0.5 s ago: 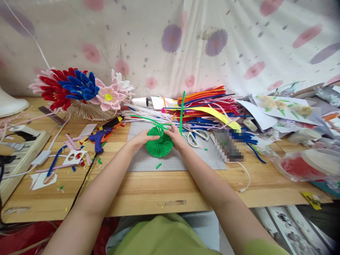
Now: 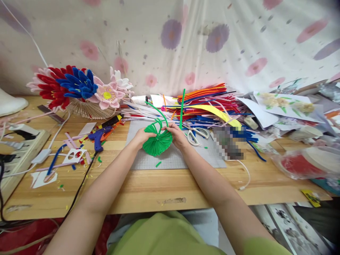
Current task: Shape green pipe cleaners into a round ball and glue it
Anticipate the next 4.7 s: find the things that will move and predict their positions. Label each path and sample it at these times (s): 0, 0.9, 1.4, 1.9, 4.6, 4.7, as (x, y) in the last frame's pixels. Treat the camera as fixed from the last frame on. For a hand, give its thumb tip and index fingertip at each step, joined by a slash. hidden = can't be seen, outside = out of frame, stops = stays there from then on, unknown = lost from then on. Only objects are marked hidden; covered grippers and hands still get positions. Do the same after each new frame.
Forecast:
round green pipe cleaner piece: (157, 141) (158, 144) (156, 144) (157, 147) (165, 127) (166, 126)
right hand: (167, 129)/(168, 129) (164, 137)/(160, 136) (165, 137)/(159, 133) (160, 136)/(159, 136) (169, 132)/(165, 126) (170, 132)/(166, 126)

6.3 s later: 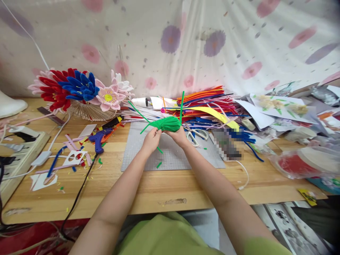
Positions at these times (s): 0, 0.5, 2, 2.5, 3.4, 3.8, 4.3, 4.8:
round green pipe cleaner piece: (166, 125) (163, 124) (157, 142) (155, 143) (154, 147) (155, 148) stops
right hand: (162, 132)/(163, 129) (163, 131)/(164, 130) (157, 137)/(158, 131) (156, 137)/(158, 130) (153, 141)/(160, 132) (156, 141)/(161, 128) (155, 133)/(158, 134) (156, 130)/(158, 132)

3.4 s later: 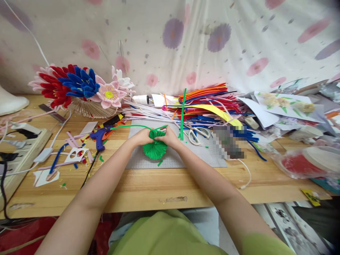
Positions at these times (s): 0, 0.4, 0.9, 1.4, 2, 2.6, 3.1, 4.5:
left hand: (154, 142)/(156, 140) (159, 134)/(156, 139) (162, 137)/(158, 140) (162, 135)/(161, 134) (160, 135)/(158, 135) (161, 140)/(158, 138) (160, 138)/(159, 136) (159, 134)/(160, 129)
right hand: (154, 139)/(161, 130) (157, 139)/(162, 126) (157, 130)/(159, 132) (157, 128)/(159, 130) (157, 129)/(159, 131) (162, 135)/(158, 134) (156, 131)/(156, 131) (156, 128)/(156, 128)

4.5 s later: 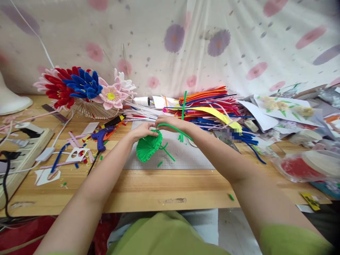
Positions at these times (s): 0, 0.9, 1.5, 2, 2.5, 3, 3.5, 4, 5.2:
left hand: (160, 136)/(160, 130) (157, 135)/(157, 124) (153, 130)/(149, 118) (157, 135)/(158, 124) (157, 136)/(156, 123) (158, 135)/(156, 131) (158, 129)/(158, 128) (159, 131)/(155, 125) (158, 131)/(150, 113)

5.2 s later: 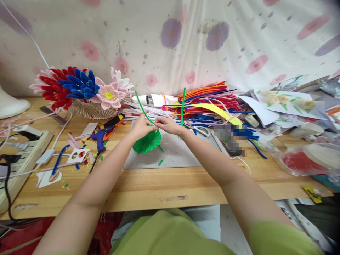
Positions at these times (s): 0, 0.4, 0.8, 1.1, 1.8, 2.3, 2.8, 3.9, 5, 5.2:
round green pipe cleaner piece: (147, 142) (147, 145) (148, 146) (149, 147) (149, 148) (154, 147) (154, 147) (149, 144) (150, 145) (152, 144)
white-handled scissors: (198, 130) (198, 130) (198, 130) (198, 130) (198, 130) (198, 130) (198, 130) (198, 133) (164, 135) (166, 135)
left hand: (158, 130)/(149, 112) (159, 136)/(155, 130) (159, 133)/(156, 130) (160, 134)/(157, 133) (156, 129)/(154, 130) (155, 129)/(151, 130) (157, 131)/(152, 131) (156, 135)/(154, 132) (154, 135)/(142, 120) (154, 136)/(140, 120)
right hand: (154, 125)/(157, 127) (155, 129)/(159, 132) (156, 132)/(157, 134) (157, 136)/(159, 137) (155, 135)/(157, 134) (155, 133)/(155, 132) (158, 132)/(156, 132) (199, 134)/(200, 133) (160, 141)/(166, 131) (161, 139)/(169, 132)

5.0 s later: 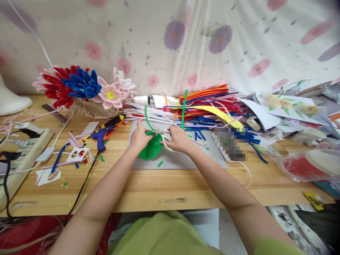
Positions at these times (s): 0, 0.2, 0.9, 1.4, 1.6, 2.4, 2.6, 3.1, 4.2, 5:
round green pipe cleaner piece: (150, 146) (152, 145) (150, 131) (144, 128) (143, 128) (144, 128) (142, 130) (142, 131) (142, 131) (138, 129)
white-handled scissors: (165, 136) (166, 136) (159, 135) (155, 132) (155, 133) (156, 132) (164, 132) (158, 136) (151, 135) (170, 127)
left hand: (154, 136)/(143, 120) (155, 137)/(141, 120) (147, 134)/(151, 129) (147, 133)/(150, 131) (146, 133)/(151, 132) (145, 134)/(150, 132) (135, 130)/(138, 128) (137, 133)/(140, 134) (137, 134)/(139, 135) (130, 129)/(129, 119)
right hand: (161, 141)/(167, 132) (162, 140)/(169, 133) (156, 136)/(163, 129) (155, 134)/(160, 130) (154, 134)/(158, 131) (156, 134)/(159, 132) (159, 136)/(163, 134) (154, 143)/(157, 136) (152, 138)/(155, 132) (170, 129)/(173, 127)

